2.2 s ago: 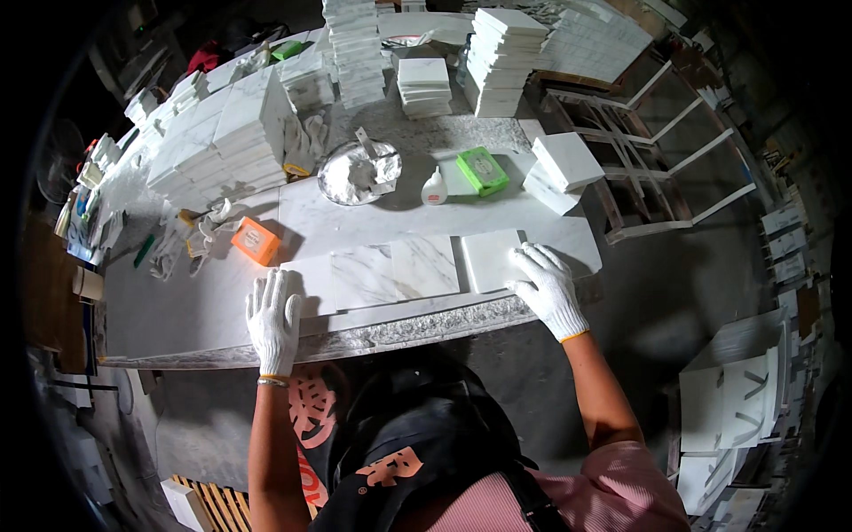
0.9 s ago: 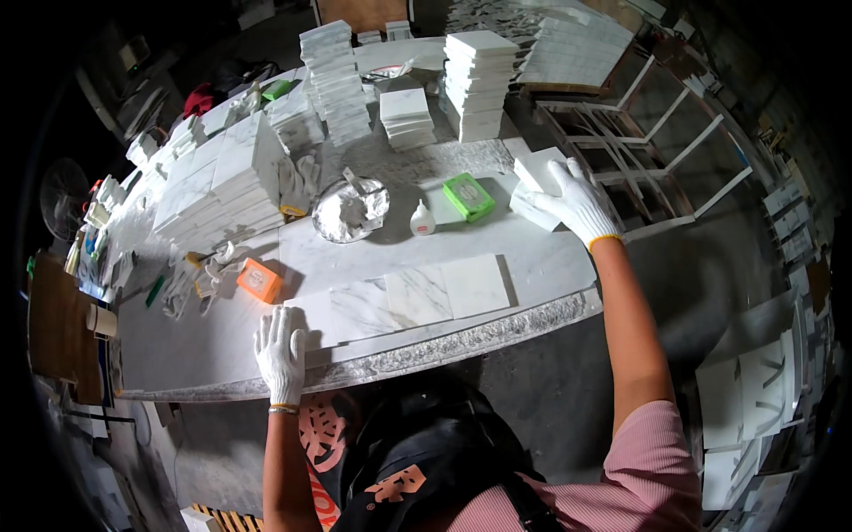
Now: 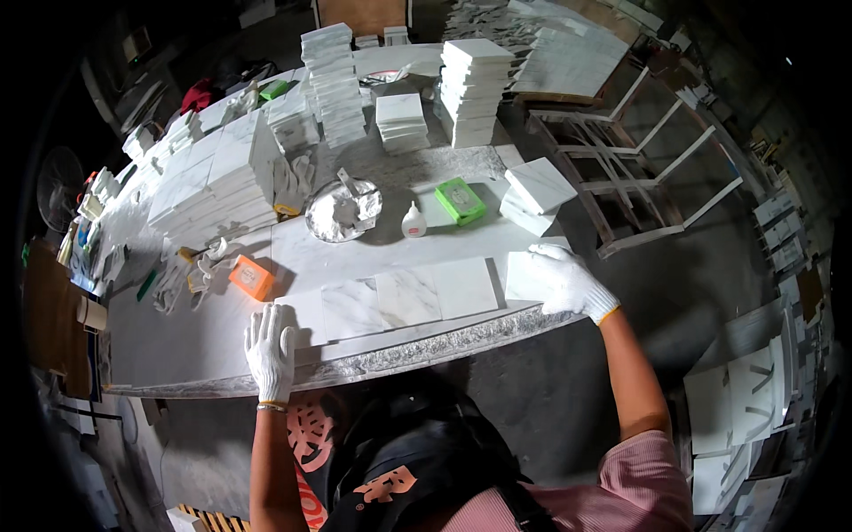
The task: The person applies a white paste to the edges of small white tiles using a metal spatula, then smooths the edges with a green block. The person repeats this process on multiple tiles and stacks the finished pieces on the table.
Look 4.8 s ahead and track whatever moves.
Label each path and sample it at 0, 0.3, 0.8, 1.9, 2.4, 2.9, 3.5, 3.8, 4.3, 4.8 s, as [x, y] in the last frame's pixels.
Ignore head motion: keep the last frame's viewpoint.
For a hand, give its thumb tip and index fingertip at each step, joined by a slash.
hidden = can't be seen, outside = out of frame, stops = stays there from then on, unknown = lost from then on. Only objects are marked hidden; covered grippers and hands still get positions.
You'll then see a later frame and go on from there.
plain white square tile: [465, 287] [465, 287] [465, 287] [372, 350] [358, 375] [336, 364] [333, 360] [318, 372] [325, 379] [250, 357]
white marble square tile: [531, 275] [523, 276] [512, 280] stops
left hand: [287, 331]/[274, 308] [286, 330]/[273, 308] [287, 331]/[274, 308] [346, 370]/[346, 330] [315, 397]/[330, 362] [295, 392]/[314, 358] [284, 397]/[306, 355] [287, 406]/[306, 354] [291, 405]/[310, 359] [229, 374]/[232, 351]
right hand: [544, 303]/[529, 258] [545, 294]/[514, 267] [514, 291]/[509, 249] [377, 378]/[331, 309] [369, 308]/[363, 285] [381, 314]/[379, 297] [354, 334]/[351, 317] [302, 349]/[294, 306] [321, 324]/[312, 285] [396, 307]/[394, 278]

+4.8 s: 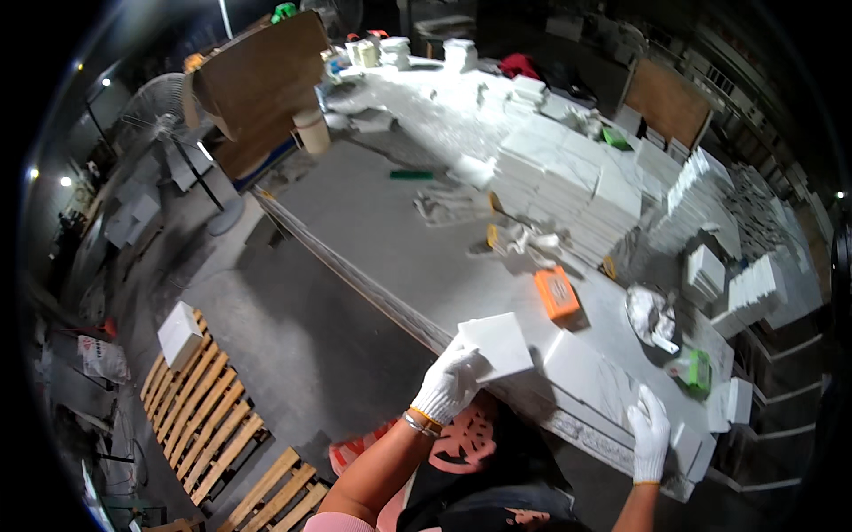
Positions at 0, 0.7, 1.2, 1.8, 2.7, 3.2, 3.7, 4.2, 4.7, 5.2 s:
plain white square tile: [495, 346] [397, 243] stops
white marble square tile: [686, 448] [686, 448] [686, 448] [686, 448] [669, 443] [663, 428] stops
white marble square tile: [739, 400] [739, 400] [739, 400] [739, 400] [739, 400] [739, 400] [733, 396] [698, 449] [686, 442] [693, 443]
left hand: [473, 346]/[479, 323] [396, 284]/[400, 269] [518, 389]/[525, 364] [522, 390]/[538, 370] [509, 384]/[527, 366] [511, 384]/[524, 367] [516, 384]/[529, 368] [510, 383]/[526, 366] [510, 381]/[524, 363] [504, 376]/[520, 360]
right hand: [634, 412]/[643, 389] [648, 427]/[655, 409] [644, 428]/[659, 410] [637, 438]/[653, 415] [672, 454]/[688, 446] [655, 442]/[677, 428] [725, 402]/[746, 388] [685, 456]/[711, 441] [686, 447]/[690, 441] [719, 400]/[743, 390]

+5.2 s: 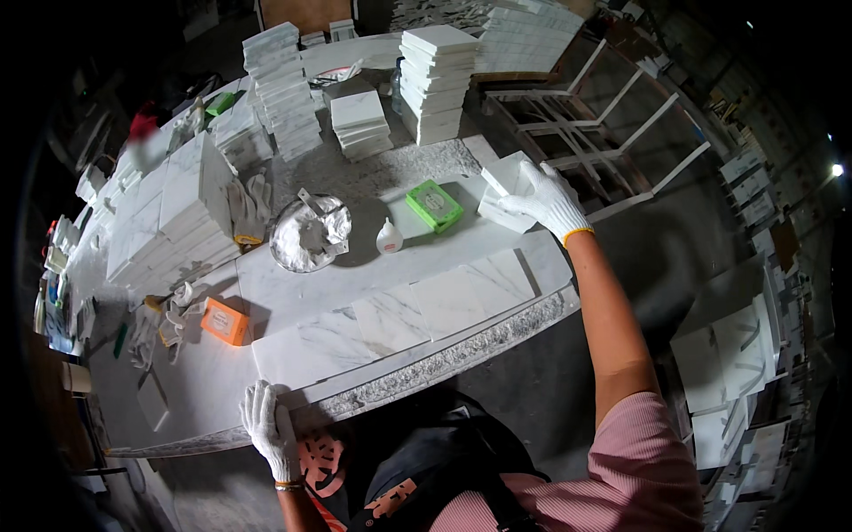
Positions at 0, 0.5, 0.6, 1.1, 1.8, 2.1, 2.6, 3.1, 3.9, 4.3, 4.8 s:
plain white square tile: [280, 358] [280, 358] [280, 358] [280, 358] [237, 373] [248, 374] stops
white tile with grey veins: [332, 340] [332, 340] [332, 340] [332, 340] [281, 360] [295, 358] stops
white tile with tan veins: [387, 321] [387, 321] [387, 321] [387, 321] [334, 343] [349, 339] stops
white marble square tile: [446, 299] [446, 299] [446, 299] [446, 299] [392, 325] [406, 317] stops
white marble square tile: [502, 279] [502, 279] [502, 279] [502, 279] [451, 306] stops
white tile with thin veins: [510, 177] [558, 251] [552, 262] [532, 260] [502, 284] [500, 283] [513, 275] stops
smooth white square tile: hidden hidden hidden hidden hidden hidden [131, 296] [131, 296] [137, 305] [115, 309] [210, 420]
left hand: [277, 411]/[269, 390] [278, 411]/[270, 390] [277, 411]/[269, 389] [274, 411]/[267, 389] [241, 418]/[229, 397] [240, 417]/[229, 396] [271, 414]/[262, 397] [159, 365]/[139, 349] [145, 302]/[143, 301] [124, 302]/[102, 305] [244, 447]/[190, 427]
right hand: [498, 203]/[526, 161] [554, 271]/[577, 233] [544, 277]/[571, 242] [540, 277]/[545, 253] [544, 273]/[542, 256] [519, 289]/[522, 270] [523, 287]/[524, 265] [504, 278]/[504, 254] [507, 294]/[514, 267] [511, 299]/[516, 272] [484, 302]/[486, 270]

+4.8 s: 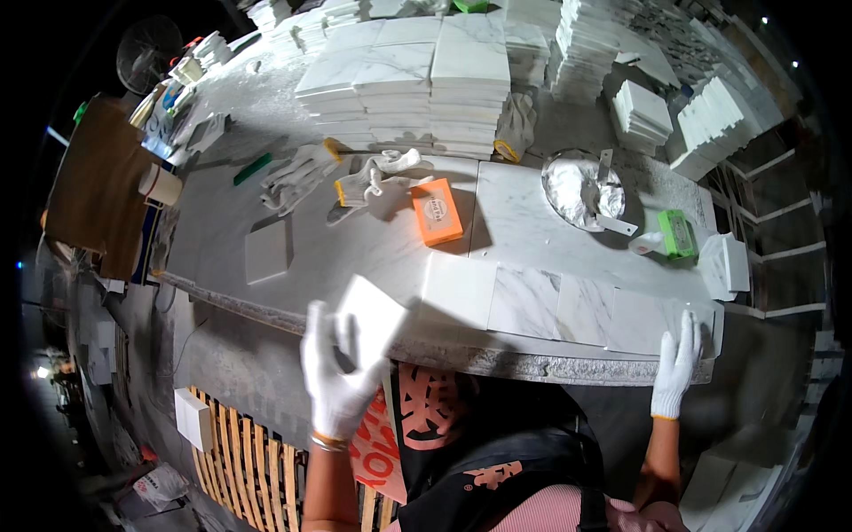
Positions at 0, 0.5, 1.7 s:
plain white square tile: [458, 290] [458, 290] [434, 285]
smooth white square tile: [370, 317] [520, 371] [579, 315]
left hand: [383, 359]/[316, 306] [524, 415]/[481, 348] [461, 341]/[449, 301]
right hand: [668, 338]/[684, 315] [560, 367]/[548, 340] [616, 319]/[611, 297]

